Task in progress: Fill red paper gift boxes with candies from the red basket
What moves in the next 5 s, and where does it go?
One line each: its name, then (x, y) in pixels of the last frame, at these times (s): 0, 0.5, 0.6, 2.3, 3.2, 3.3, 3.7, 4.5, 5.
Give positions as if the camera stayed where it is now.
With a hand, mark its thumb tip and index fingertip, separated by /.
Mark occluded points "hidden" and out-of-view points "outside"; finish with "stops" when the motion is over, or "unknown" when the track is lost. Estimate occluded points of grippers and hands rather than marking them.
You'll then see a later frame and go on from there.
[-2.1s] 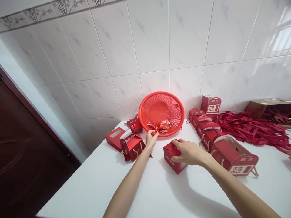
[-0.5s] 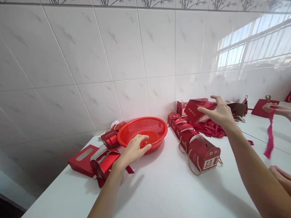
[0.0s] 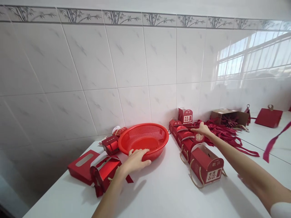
red gift box with ribbon and rope handles: (106, 173) (106, 173) (106, 173) (131, 186) (148, 192) (149, 193) (150, 192) (154, 194) (154, 194)
left hand: (150, 161)/(150, 151) (150, 162)/(150, 152) (150, 162)/(149, 152) (118, 168)/(121, 163) (145, 181)/(139, 173) (145, 187)/(138, 177) (145, 203)/(137, 183) (148, 165)/(148, 157) (142, 156)/(146, 152)
right hand: (192, 127)/(195, 125) (184, 117)/(184, 115) (179, 115)/(180, 111) (135, 165)/(131, 164) (148, 188)/(167, 188) unknown

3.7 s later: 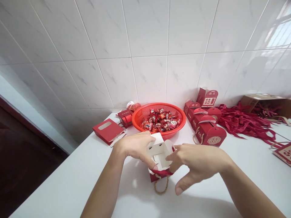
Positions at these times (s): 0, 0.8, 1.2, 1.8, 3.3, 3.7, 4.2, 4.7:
left hand: (157, 170)/(150, 152) (162, 139)/(161, 132) (155, 130)/(158, 128) (157, 131)/(158, 131) (159, 134)/(162, 131) (159, 134)/(161, 128) (158, 134)/(164, 127) (161, 134)/(164, 130)

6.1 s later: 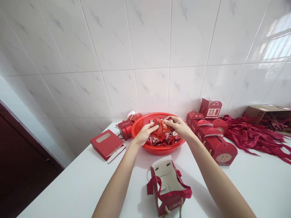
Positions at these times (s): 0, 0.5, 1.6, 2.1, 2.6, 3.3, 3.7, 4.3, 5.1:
red gift box with ribbon and rope handles: (168, 188) (168, 188) (164, 178) (163, 178) (163, 178) (163, 177) (163, 177) (163, 180) (164, 180)
bunch of red-orange candy packets: (161, 130) (175, 127) (168, 163) (165, 162) (162, 162) hidden hidden hidden hidden
left hand: (162, 126)/(162, 124) (162, 158)/(156, 164) (147, 181)/(154, 161) unknown
right hand: (162, 120)/(164, 124) (179, 114)/(179, 118) (163, 152)/(163, 157) (163, 160)/(165, 162) (160, 158)/(163, 160) (162, 157)/(162, 155) (171, 178)/(170, 174) unknown

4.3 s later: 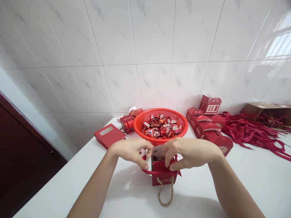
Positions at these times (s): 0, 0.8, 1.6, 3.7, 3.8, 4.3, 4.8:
red gift box with ribbon and rope handles: (164, 168) (164, 168) (167, 168) (230, 136) (230, 136) (229, 134) (229, 134)
red paper gift box with window: (110, 136) (110, 136) (110, 136) (110, 136) (110, 136) (110, 136) (127, 151)
left hand: (148, 170)/(145, 160) (148, 177)/(150, 161) (159, 178)/(162, 163) (130, 137)/(131, 128) (130, 137)/(131, 128) (115, 123)/(112, 118) unknown

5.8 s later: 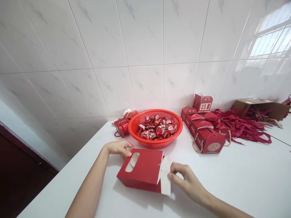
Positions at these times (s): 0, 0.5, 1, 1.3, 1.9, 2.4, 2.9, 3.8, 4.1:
red paper gift box with window: (143, 171) (185, 163) (177, 169) (178, 172) (176, 168) stops
red candy packets with gold print: hidden hidden hidden hidden hidden hidden (160, 119) (197, 135) (200, 133)
left hand: (132, 157)/(129, 154) (142, 151)/(138, 154) (176, 150)/(181, 147) (176, 154)/(178, 141) (160, 123)/(163, 123) (160, 125)/(159, 124) (157, 115)/(157, 114) (192, 120)/(194, 125) (192, 123)/(189, 117)
right hand: (167, 172)/(173, 181) (198, 141)/(197, 148) (190, 151)/(183, 143) (191, 155)/(183, 147) (203, 155)/(193, 139) (197, 153)/(190, 142) (196, 152)/(187, 145) (202, 136)/(195, 135) (208, 136)/(199, 132)

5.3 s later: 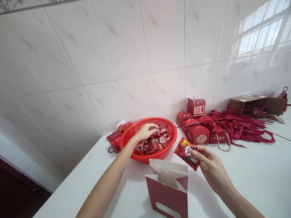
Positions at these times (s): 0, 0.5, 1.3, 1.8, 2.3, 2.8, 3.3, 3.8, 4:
red paper gift box with window: (168, 193) (168, 193) (169, 194) (175, 178) (177, 181) (177, 181) (177, 178) (176, 175) (176, 175)
red candy packets with gold print: (187, 153) (187, 154) (188, 154) (194, 139) (171, 153) (172, 156) (175, 195) (177, 192) (176, 190)
left hand: (158, 130)/(160, 130) (153, 140)/(154, 138) (160, 171)/(168, 166) (164, 158)/(167, 156) (170, 168)/(171, 160) (170, 171)/(172, 155) (169, 168)/(168, 153) (165, 160)/(167, 150) (165, 160)/(166, 153)
right hand: (193, 149)/(194, 150) (191, 150)/(193, 151) (192, 151)/(195, 150) (200, 140)/(203, 137) (175, 154)/(171, 156) (178, 156)/(165, 142) (184, 152)/(179, 141) (182, 159)/(182, 158) (183, 160)/(184, 164)

